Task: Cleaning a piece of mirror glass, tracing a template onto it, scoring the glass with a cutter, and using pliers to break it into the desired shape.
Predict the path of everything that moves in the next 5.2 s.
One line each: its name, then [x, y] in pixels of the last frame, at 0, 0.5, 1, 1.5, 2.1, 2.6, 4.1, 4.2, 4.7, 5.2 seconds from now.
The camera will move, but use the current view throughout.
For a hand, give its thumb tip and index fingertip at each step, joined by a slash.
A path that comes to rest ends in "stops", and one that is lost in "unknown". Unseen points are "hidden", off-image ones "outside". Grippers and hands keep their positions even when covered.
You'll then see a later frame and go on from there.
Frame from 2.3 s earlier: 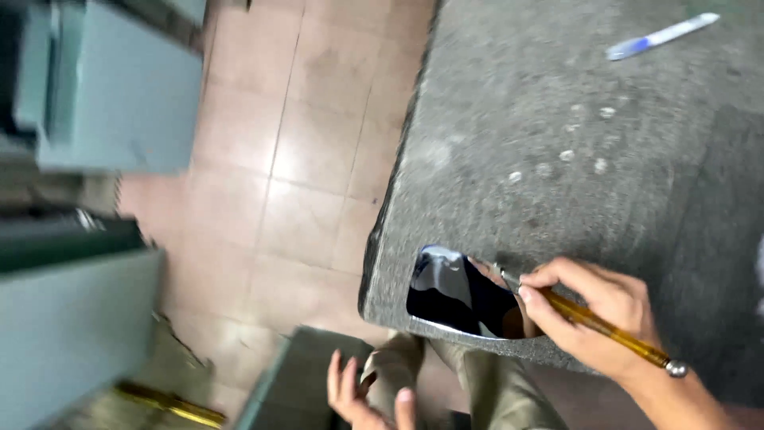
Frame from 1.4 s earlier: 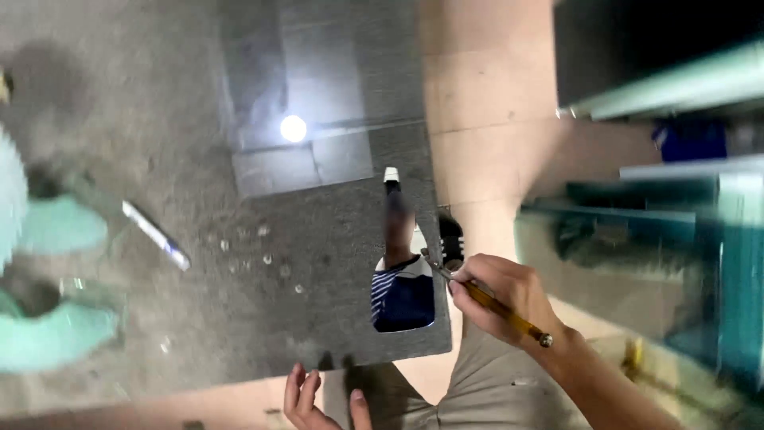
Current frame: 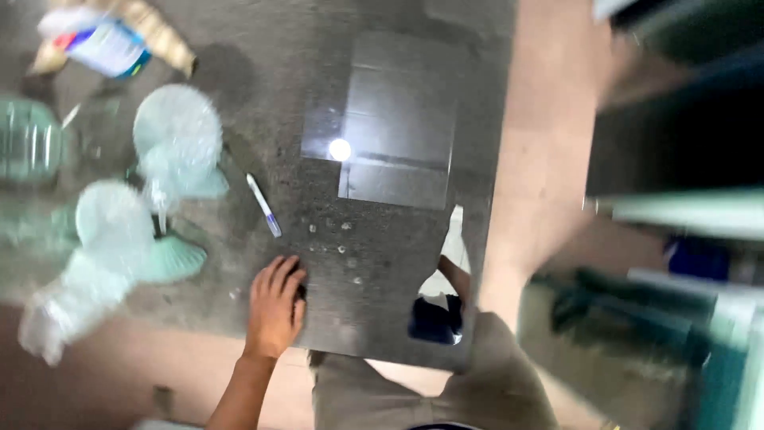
glass cutter with amber handle: hidden hidden [440, 101] [385, 216] [371, 327] [388, 358] [377, 334] [381, 338] [365, 322] [371, 324]
tapered piece of mirror glass: [442, 293] [442, 293] [452, 286] [442, 309] [435, 307] [424, 310] [415, 308] stops
left hand: [298, 298]/[304, 275] [449, 356]/[417, 339] [457, 303]/[436, 269] [452, 266]/[449, 329] [450, 265]/[448, 339] [455, 265]/[443, 338] [470, 335]/[443, 338] [469, 336]/[443, 337] [465, 331]/[444, 338] [460, 312]/[443, 338]

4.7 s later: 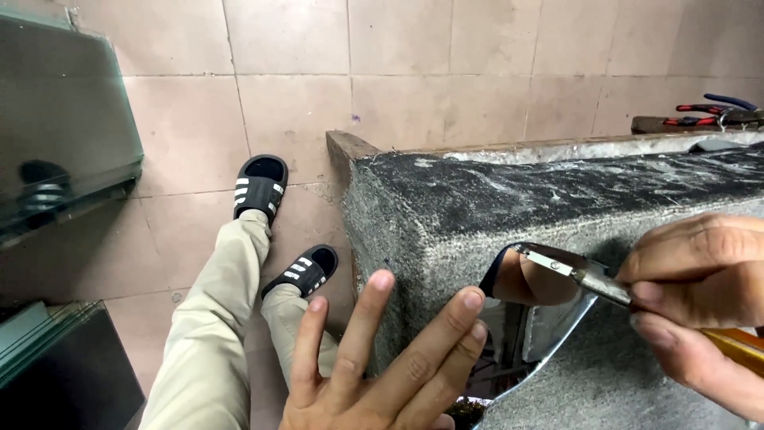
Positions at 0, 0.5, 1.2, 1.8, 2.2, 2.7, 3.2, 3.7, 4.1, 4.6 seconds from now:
glass cutter with amber handle: [698, 325] [692, 325] [691, 313] [699, 315] [701, 317] [711, 324] [712, 327] [717, 335] [714, 338] [726, 351]
left hand: [455, 392]/[482, 317] [438, 381]/[486, 319] [443, 379]/[486, 316] [460, 374]/[488, 313] [461, 347]/[489, 314] [467, 341]/[490, 316] [468, 340]/[489, 317] [466, 335]/[491, 316] stops
right hand: [640, 308]/[631, 301] [641, 312]/[635, 301] [649, 308]/[666, 313] [663, 303]/[654, 288] [668, 314]/[669, 307] [673, 319]/[682, 319] [673, 324]/[678, 316] [668, 331]/[677, 321] [664, 335]/[678, 323] [654, 338]/[675, 332]

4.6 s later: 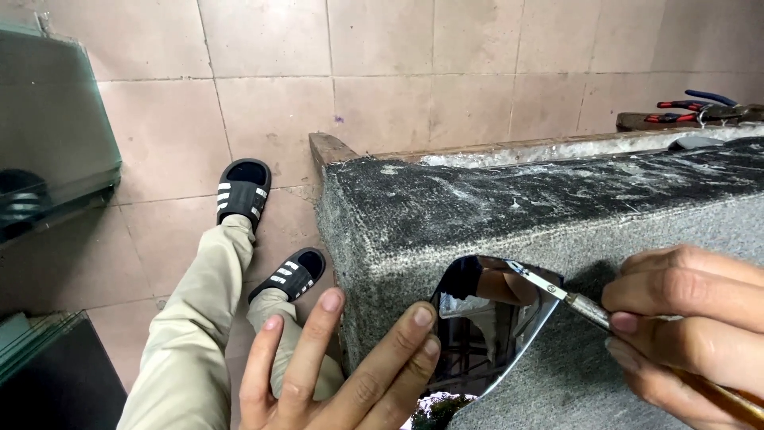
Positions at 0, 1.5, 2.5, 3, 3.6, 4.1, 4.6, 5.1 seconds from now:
glass cutter with amber handle: [668, 358] [701, 408] [679, 419] [670, 429] outside outside outside outside
left hand: [415, 345]/[434, 329] outside/[432, 331] outside/[424, 335] outside/[414, 340] outside/[402, 345] outside/[394, 345] outside/[385, 348] outside/[392, 348]
right hand: [602, 345]/[622, 339] [612, 355]/[646, 387] [613, 370]/[645, 411] [605, 375]/[640, 424] [598, 393]/outside [580, 411]/outside [570, 422]/outside [577, 420]/outside

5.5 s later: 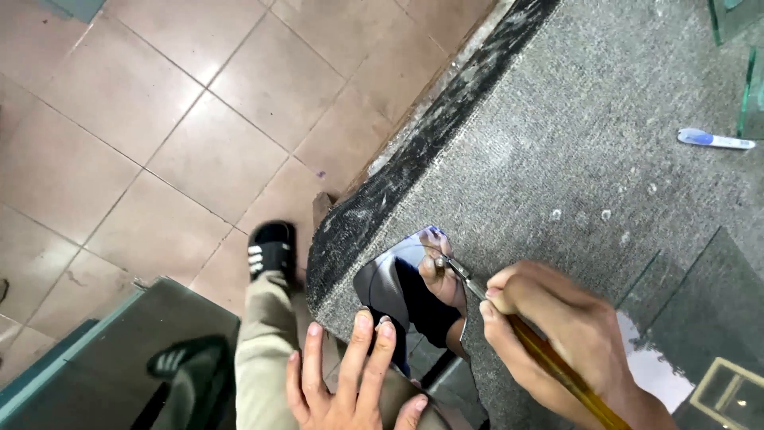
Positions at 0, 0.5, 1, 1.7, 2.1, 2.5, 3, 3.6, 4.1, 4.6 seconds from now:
glass cutter with amber handle: [537, 349] [539, 356] [536, 362] [527, 368] [523, 369] [520, 375] [512, 378] [502, 389] [493, 395] [488, 401]
left hand: [426, 391]/[386, 321] [426, 397]/[386, 322] [424, 398]/[384, 324] [419, 406]/[382, 325] [417, 406]/[382, 326] [415, 410]/[380, 326] [404, 416]/[380, 329] [491, 176]/[513, 129] [560, 155]/[595, 108] [563, 149]/[601, 105]
right hand: [487, 300]/[513, 322] [487, 305]/[515, 332] [488, 310]/[512, 337] [487, 315]/[509, 344] [487, 317]/[507, 347] [486, 322]/[509, 355] [485, 329]/[503, 361] [476, 340]/[498, 372] [471, 342]/[488, 377] [471, 346]/[482, 378]

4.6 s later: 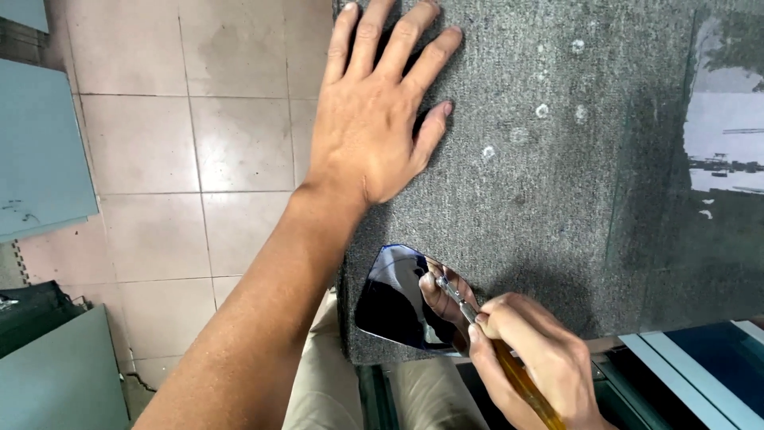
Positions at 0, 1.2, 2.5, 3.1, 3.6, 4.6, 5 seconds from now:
glass cutter with amber handle: [511, 367] [502, 376] [487, 397] [475, 414] [474, 415] [456, 416] [440, 418]
left hand: [450, 102]/[456, 33] [447, 102]/[456, 30] [451, 102]/[460, 31] [463, 73]/[462, 17] [480, 63]/[461, 19] [484, 60]/[467, 18] [485, 59]/[472, 18]
right hand: [477, 325]/[499, 348] [472, 333]/[493, 360] [463, 344]/[481, 382] [457, 356]/[460, 385] [458, 359]/[462, 395] [448, 357]/[449, 390] [430, 361]/[428, 380]

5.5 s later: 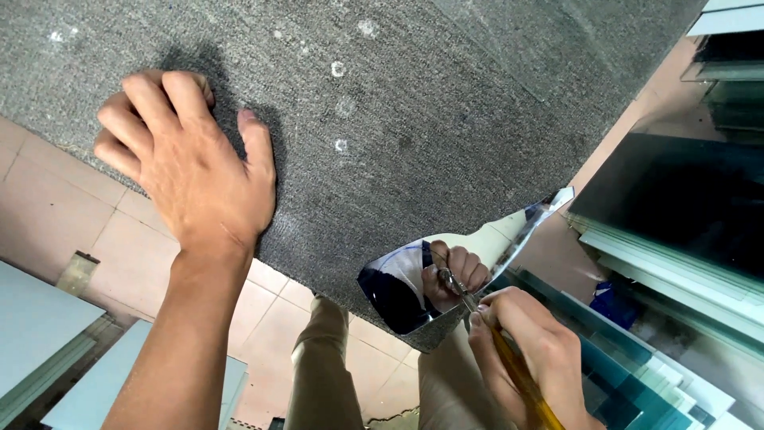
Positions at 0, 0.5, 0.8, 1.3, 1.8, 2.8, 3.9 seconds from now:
glass cutter with amber handle: [507, 356] [500, 371] [494, 378] [489, 380] [483, 390] [470, 401] [458, 403]
left hand: [247, 116]/[205, 106] [241, 92]/[195, 79] [235, 85]/[192, 73] [234, 85]/[192, 73] [232, 90]/[191, 72] [226, 89]/[190, 69] [223, 91]/[187, 65]
right hand: [472, 322]/[476, 335] [471, 328]/[479, 341] [469, 335]/[477, 350] [459, 336]/[466, 349] [455, 342]/[461, 354] [451, 347]/[454, 368] [447, 346]/[451, 372]

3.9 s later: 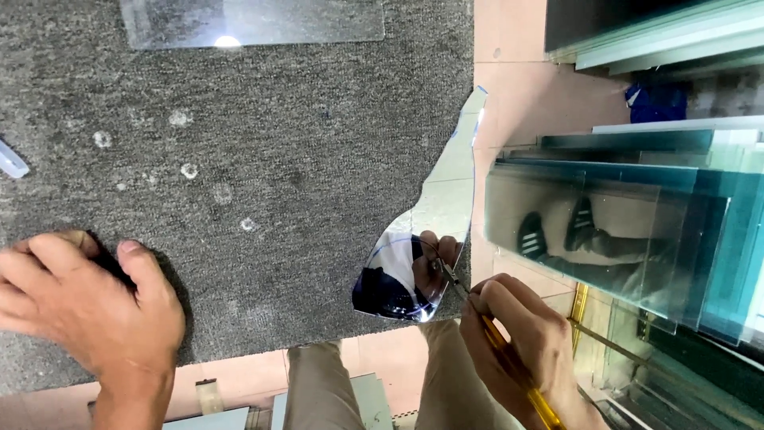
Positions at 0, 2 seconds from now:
glass cutter with amber handle: [504, 351] [479, 373]
right hand: [467, 307]/[482, 329] [460, 326]/[470, 356]

